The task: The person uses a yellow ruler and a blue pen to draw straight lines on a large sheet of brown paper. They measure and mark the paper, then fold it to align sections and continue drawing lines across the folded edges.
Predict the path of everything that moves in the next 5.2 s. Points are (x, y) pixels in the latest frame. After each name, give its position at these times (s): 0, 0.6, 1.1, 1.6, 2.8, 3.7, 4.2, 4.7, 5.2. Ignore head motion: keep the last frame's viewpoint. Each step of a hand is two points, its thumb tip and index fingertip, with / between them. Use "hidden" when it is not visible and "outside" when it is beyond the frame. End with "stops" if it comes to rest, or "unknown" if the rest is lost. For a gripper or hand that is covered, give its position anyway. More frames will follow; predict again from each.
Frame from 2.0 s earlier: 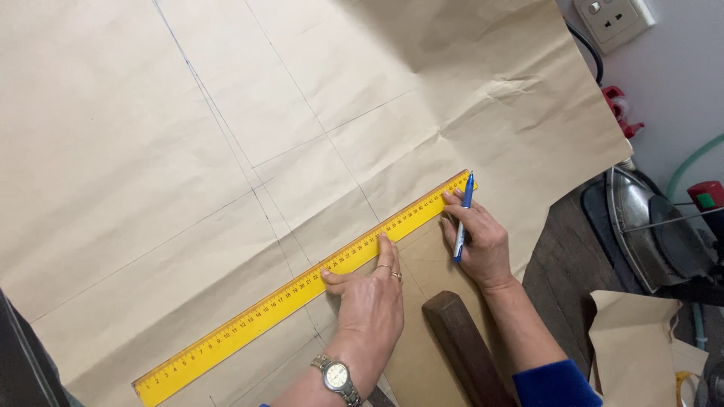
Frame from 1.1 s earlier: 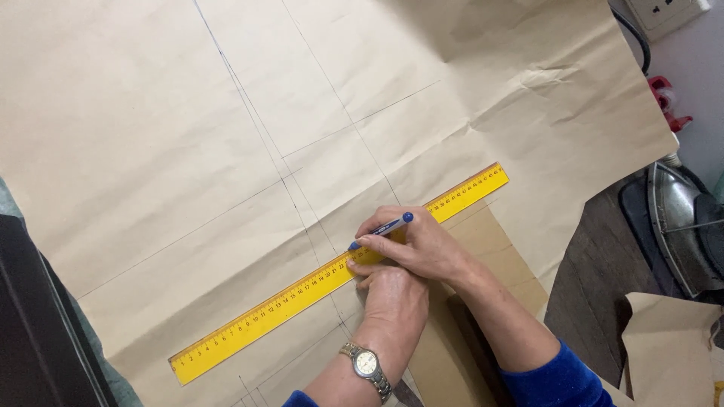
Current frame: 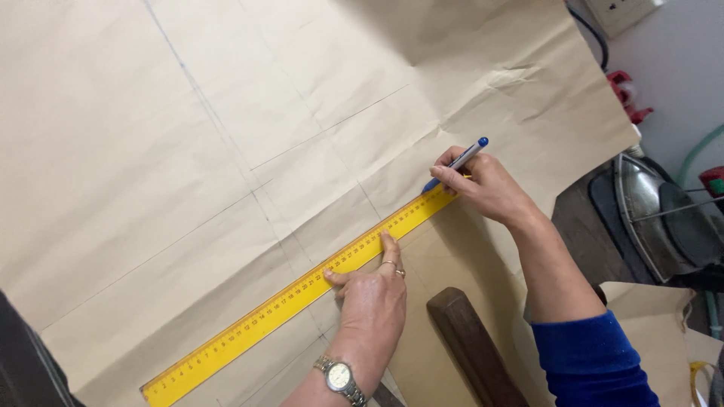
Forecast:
yellow ruler: (311, 287) (317, 283) (341, 273) (341, 266) (211, 178) (263, 136) (297, 172) (290, 172) (289, 173)
blue pen: (456, 164) (483, 147) (533, 374) outside (286, 332) (390, 364) (386, 352) stops
left hand: (370, 289)/(383, 253) (365, 288)/(391, 250) (328, 298)/(333, 275) (275, 323)/(253, 321) (235, 286)/(281, 264) (299, 209)/(336, 200) (322, 239)/(345, 242) (319, 234)/(337, 242) (318, 233)/(336, 243)
right hand: (432, 168)/(436, 182) (463, 147)/(465, 163) (511, 354)/(500, 332) outside (269, 338)/(277, 302) (381, 346)/(402, 329) (375, 338)/(397, 327) (373, 337)/(391, 327) (370, 332)/(393, 323)

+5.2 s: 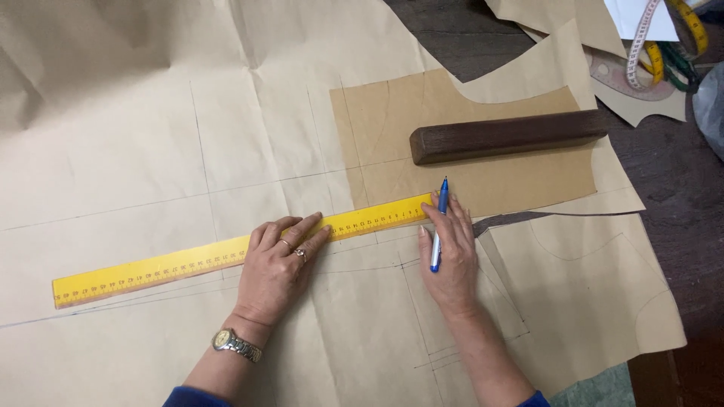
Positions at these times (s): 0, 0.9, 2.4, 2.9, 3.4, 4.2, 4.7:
blue pen: (439, 224) (438, 223) (438, 223) (437, 223) (437, 223) (439, 224) (418, 236)
left hand: (315, 243)/(330, 230) (315, 239)/(330, 228) (313, 240)/(328, 228) (313, 240)/(328, 228) (313, 240)/(325, 229) (324, 230)/(331, 235) (334, 228)/(352, 218)
right hand: (420, 230)/(421, 207) (421, 229)/(420, 209) (421, 229)/(421, 211) (421, 229)/(419, 210) (421, 229)/(420, 210) (423, 229)/(421, 209) (395, 237)/(387, 229)

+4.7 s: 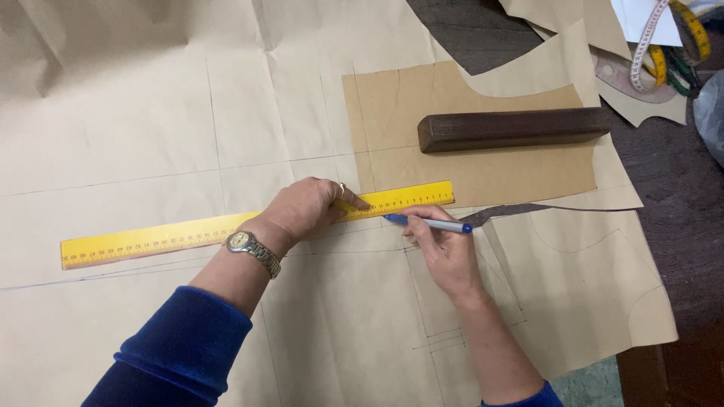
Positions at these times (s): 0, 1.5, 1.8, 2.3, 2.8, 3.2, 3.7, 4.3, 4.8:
yellow ruler: (251, 224) (255, 224) (254, 226) (228, 234) (192, 287) (197, 284) (196, 285) (166, 310) (139, 339)
blue pen: (428, 223) (400, 224) (476, 231) (477, 235) (414, 237) (400, 236) (399, 234) (399, 232) (398, 238)
left hand: (343, 215)/(361, 206) (345, 210)/(361, 201) (338, 220)/(349, 196) (274, 224)/(270, 215) (211, 266)/(205, 266) (193, 276)/(193, 278) (195, 272)/(195, 276) (188, 272)/(192, 272) (158, 339)/(131, 320)
right hand: (405, 222)/(397, 215) (383, 218)/(377, 216) (459, 223)/(450, 210) (462, 229)/(456, 210) (402, 238)/(395, 219) (394, 237)/(379, 222) (397, 238)/(379, 222) (392, 235)/(378, 220) (390, 241)/(379, 229)

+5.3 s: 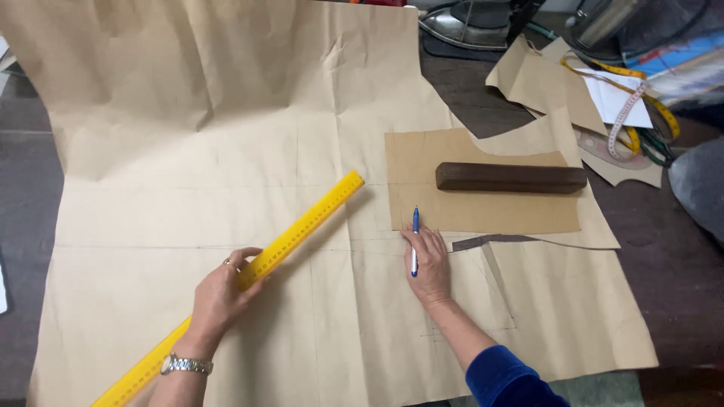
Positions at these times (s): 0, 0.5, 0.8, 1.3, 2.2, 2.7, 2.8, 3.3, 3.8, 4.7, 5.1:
yellow ruler: (234, 287) (220, 249) (222, 241) (216, 234) (216, 227) (216, 229) (216, 228) (216, 230) stops
blue pen: (414, 242) (414, 243) (422, 269) (407, 268) (396, 255) (389, 254) (389, 253) (385, 252) (372, 250) stops
left hand: (267, 280)/(257, 255) (264, 236)/(273, 222) (266, 233)/(277, 222) (263, 230)/(277, 218) (265, 226)/(279, 216) (265, 226)/(279, 219) (266, 226)/(280, 218) (267, 229)/(281, 220) stops
right hand: (411, 244)/(402, 234) (406, 245)/(400, 231) (416, 260)/(418, 245) (402, 259)/(404, 253) (390, 250)/(394, 243) (384, 250)/(387, 242) (384, 249)/(386, 242) (380, 248)/(382, 241) (364, 247)/(365, 240) stops

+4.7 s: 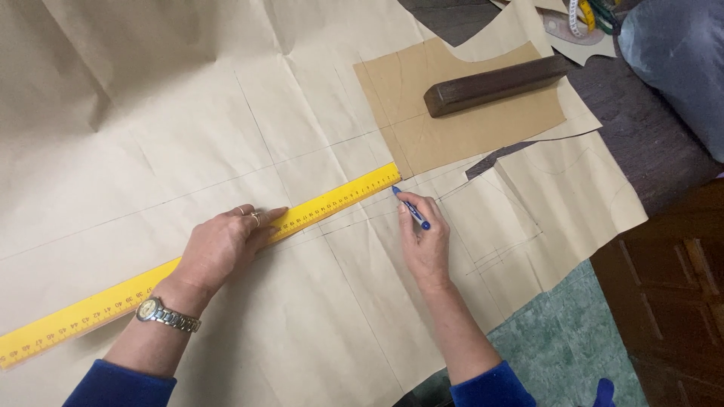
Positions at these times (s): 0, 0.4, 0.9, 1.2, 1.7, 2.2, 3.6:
yellow ruler: (201, 261) (201, 262) (201, 263) (200, 261) (176, 279) (182, 312) (142, 254)
blue pen: (411, 208) (407, 211) (397, 215) (400, 214) (416, 223) (398, 227) (393, 229)
left hand: (270, 230)/(280, 213) (272, 231)/(282, 214) (270, 233)/(282, 216) (269, 230)/(280, 215) (230, 245)/(239, 222) (199, 303)/(202, 274) (172, 260)/(162, 211)
right hand: (403, 205)/(399, 196) (398, 209)/(394, 200) (387, 213)/(386, 202) (390, 213)/(388, 203) (406, 224)/(400, 205) (388, 241)/(383, 217) (386, 241)/(377, 224)

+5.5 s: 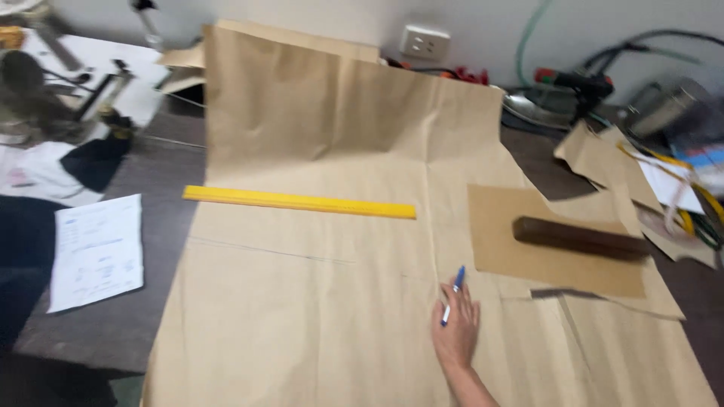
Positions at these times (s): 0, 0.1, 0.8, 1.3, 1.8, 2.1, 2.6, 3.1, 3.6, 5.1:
blue pen: (452, 296) (450, 293) (387, 266) (384, 263) (379, 259) stops
large sheet of brown paper: (373, 249) (373, 249) (373, 249) (373, 249) (374, 222) (375, 222) (371, 218) (360, 209) stops
stack of brown paper pattern pieces: (305, 41) (305, 41) (305, 41) (305, 41) (305, 41) (305, 41) (287, 68) (289, 66) (292, 68) hidden
left hand: outside (362, 399)/(375, 394) (213, 270)/(228, 255) (208, 54)/(184, 27) (247, 183)/(258, 179) (280, 125)/(283, 127) (306, 104)/(301, 96) (290, 77)/(302, 58) (294, 82)/(302, 69) unknown
right hand: (439, 306)/(442, 286) (436, 300)/(439, 283) (373, 270)/(380, 256) (367, 266)/(377, 255) (362, 264)/(371, 252) stops

